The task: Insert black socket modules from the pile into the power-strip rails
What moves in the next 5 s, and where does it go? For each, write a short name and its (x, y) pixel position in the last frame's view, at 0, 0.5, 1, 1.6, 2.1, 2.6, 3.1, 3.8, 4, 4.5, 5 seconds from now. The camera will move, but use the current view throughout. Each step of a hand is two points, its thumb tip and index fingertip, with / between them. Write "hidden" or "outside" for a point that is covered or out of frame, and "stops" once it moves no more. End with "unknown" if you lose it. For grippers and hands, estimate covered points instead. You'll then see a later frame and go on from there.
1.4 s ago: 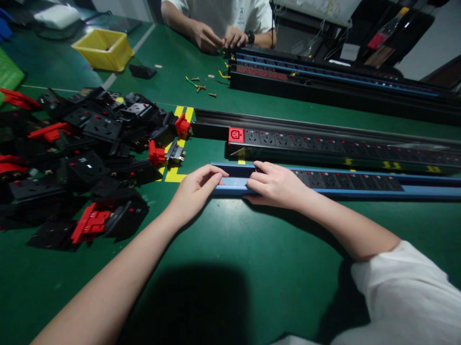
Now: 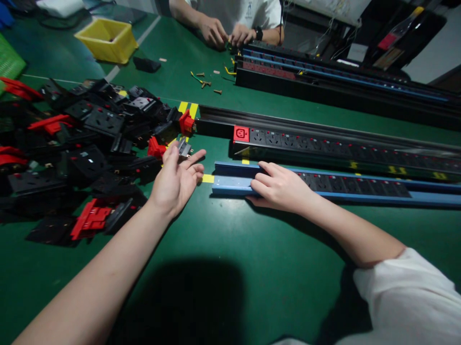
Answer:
black socket module: (184, 149) (191, 152) (206, 151) (203, 164) (199, 162) (199, 164) (206, 176) (215, 173) (215, 173) (214, 172) (223, 173)
left hand: (177, 144)/(182, 140) (185, 145)/(191, 145) (199, 155)/(203, 158) (213, 168)/(191, 158) (205, 161)/(191, 154) (198, 157)/(196, 148) (204, 161)/(209, 161) (210, 164)/(211, 159) (217, 167)/(211, 154) (225, 173)/(211, 148) (224, 174)/(211, 165)
right hand: (250, 195)/(257, 187) (251, 195)/(257, 188) (250, 195)/(256, 187) (250, 195)/(256, 187) (250, 195)/(256, 187) (250, 195)/(256, 187) (249, 195)/(257, 188) (250, 195)/(257, 187) (250, 195)/(256, 187) (250, 196)/(248, 171) (250, 198)/(246, 162)

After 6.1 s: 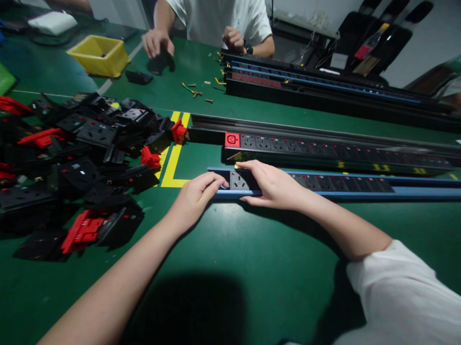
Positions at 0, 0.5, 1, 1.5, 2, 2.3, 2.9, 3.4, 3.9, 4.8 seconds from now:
left hand: (223, 181)/(226, 189) (224, 183)/(234, 182) (225, 183)/(229, 182) (222, 179)/(223, 184) (215, 174)/(217, 178) (215, 174)/(217, 178) (210, 172)/(214, 177) (200, 169)/(204, 173) (199, 172)/(205, 177) (195, 176)/(197, 180)
right hand: (243, 201)/(236, 167) (244, 199)/(235, 167) (244, 198)/(236, 177) (243, 198)/(238, 181) (243, 200)/(233, 186) (243, 198)/(240, 188) (241, 199)/(250, 190) stops

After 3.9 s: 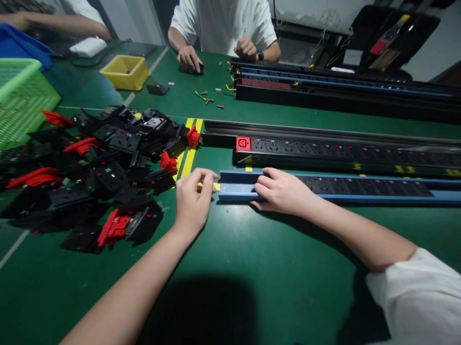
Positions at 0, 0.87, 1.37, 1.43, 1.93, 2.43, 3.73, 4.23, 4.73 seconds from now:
black socket module: (161, 181) (166, 176) (173, 175) (174, 175) (175, 170) (173, 169) (201, 180) (210, 173) (208, 174)
red socket module: (169, 163) (169, 163) (172, 159) (173, 159) (173, 157) (173, 157) (211, 158) stops
left hand: (213, 175)/(218, 179) (209, 178)/(211, 182) (215, 182)/(214, 187) (216, 182)/(215, 187) (214, 182)/(215, 186) (212, 180)/(213, 184) (209, 177)/(213, 179) (210, 178)/(202, 164) (216, 179)/(206, 171)

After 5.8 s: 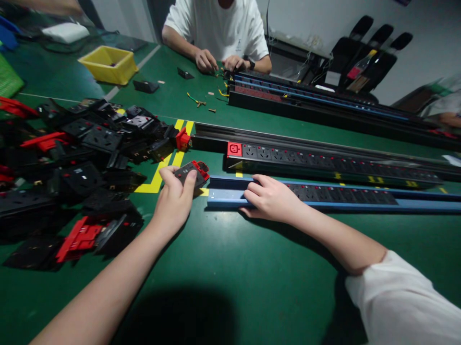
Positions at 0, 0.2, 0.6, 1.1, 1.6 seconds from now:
black socket module: (189, 175) (187, 175) (186, 175) (173, 176) (174, 178)
left hand: (195, 174)/(180, 172) (202, 177)/(181, 171) (201, 178)/(182, 169) (192, 174)/(169, 168) (192, 179)/(170, 167)

